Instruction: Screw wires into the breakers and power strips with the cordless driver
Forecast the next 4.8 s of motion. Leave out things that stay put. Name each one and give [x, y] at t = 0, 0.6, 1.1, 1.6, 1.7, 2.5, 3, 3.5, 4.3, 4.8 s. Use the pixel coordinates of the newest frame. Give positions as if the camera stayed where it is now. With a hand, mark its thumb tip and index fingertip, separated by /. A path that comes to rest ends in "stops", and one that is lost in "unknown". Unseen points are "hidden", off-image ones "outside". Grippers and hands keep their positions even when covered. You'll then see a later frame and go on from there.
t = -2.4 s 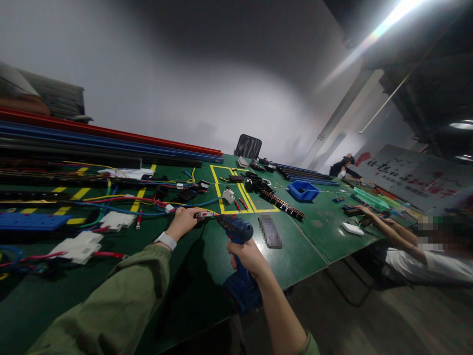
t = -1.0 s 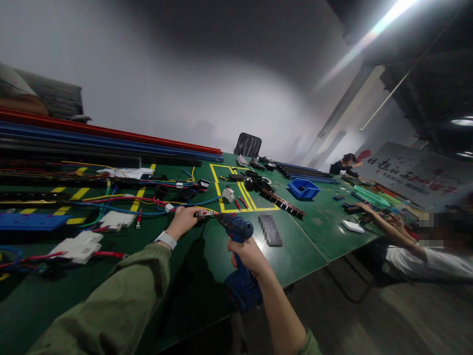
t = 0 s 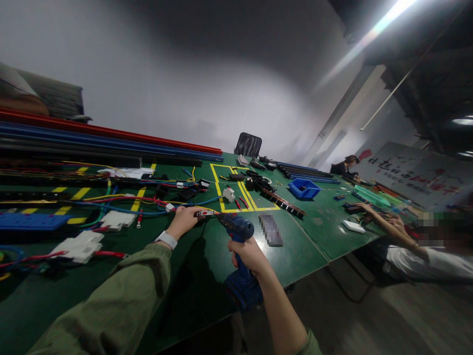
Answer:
blue cordless driver: [241, 256] [241, 256] [241, 256] [241, 256] [241, 256] [241, 256] [241, 256] [241, 256] [242, 258] [298, 254]
right hand: [230, 246]/[232, 244] [230, 246]/[232, 243] [230, 246]/[232, 243] [230, 246]/[231, 244] [230, 246]/[232, 245] [230, 247]/[233, 245] [230, 246]/[232, 244] [230, 246]/[232, 244] [229, 246]/[231, 243] [291, 239]/[291, 236]

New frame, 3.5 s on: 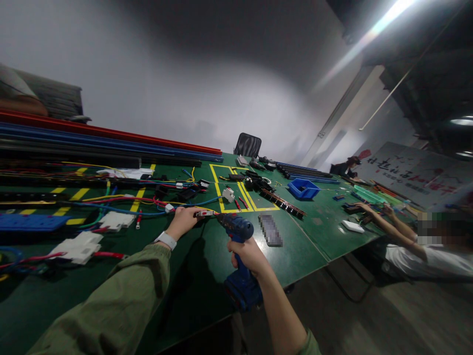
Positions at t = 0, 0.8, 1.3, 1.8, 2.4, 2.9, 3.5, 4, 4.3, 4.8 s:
blue cordless driver: [241, 256] [241, 258] [298, 254] [311, 236] [311, 232] stops
long black power strip with colored wires: [30, 197] [30, 197] [30, 197] [30, 197] [30, 197] [30, 197] [30, 197] [30, 197] [30, 197] outside
left hand: [204, 216]/[206, 210] [204, 215]/[207, 210] [205, 215]/[208, 210] [205, 215]/[207, 210] [205, 215]/[207, 210] [205, 215]/[207, 210] [204, 214]/[206, 211] [204, 215]/[207, 209] [186, 200]/[186, 192] [80, 196]/[85, 195]
right hand: [229, 246]/[232, 244] [229, 246]/[230, 244] [290, 239]/[291, 236] [308, 222]/[308, 222] [310, 248]/[322, 242] [265, 225]/[267, 215] [225, 220]/[228, 204] [209, 216]/[210, 209] stops

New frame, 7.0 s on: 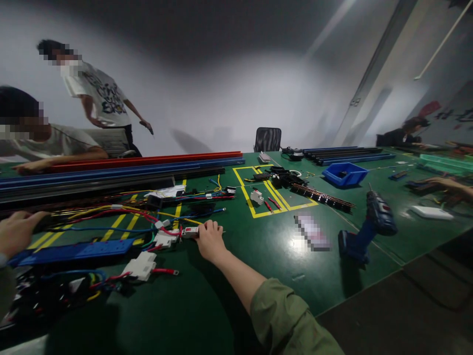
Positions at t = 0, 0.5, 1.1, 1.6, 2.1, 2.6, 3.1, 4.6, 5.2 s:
white circuit breaker: [257, 198] [257, 198] [258, 198] [256, 198] [251, 200] [248, 207] [245, 208] [242, 215] [242, 212]
wire harness with black module: [228, 193] [228, 193] [228, 193] [230, 191] [232, 197] [234, 205] stops
right hand: [195, 235]/[200, 229] [196, 234]/[199, 225] [262, 207]/[261, 197] [257, 204]/[257, 198] [254, 203]/[259, 195] [245, 210]/[248, 204] [244, 211]/[247, 203] [317, 231]/[323, 224] [355, 218]/[356, 217]

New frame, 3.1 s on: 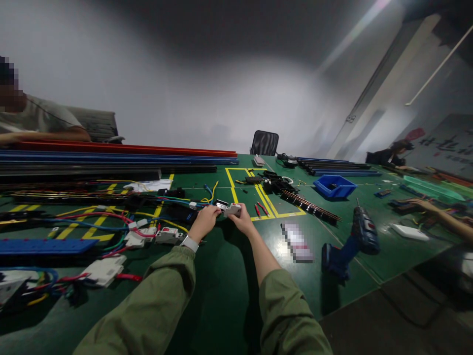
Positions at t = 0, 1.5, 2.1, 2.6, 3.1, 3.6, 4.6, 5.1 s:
blue cordless driver: [350, 248] [350, 248] [352, 246] [350, 256] [268, 265] [242, 267] stops
white circuit breaker: [232, 211] [228, 217] [227, 214] [228, 215] [227, 214] [223, 217] [227, 217] [228, 217]
right hand: [230, 215]/[235, 206] [302, 244]/[308, 237] [341, 234]/[342, 232] [338, 234]/[340, 237] [257, 248]/[256, 246] [228, 255]/[230, 250] [228, 250]/[229, 243] [228, 251]/[230, 242]

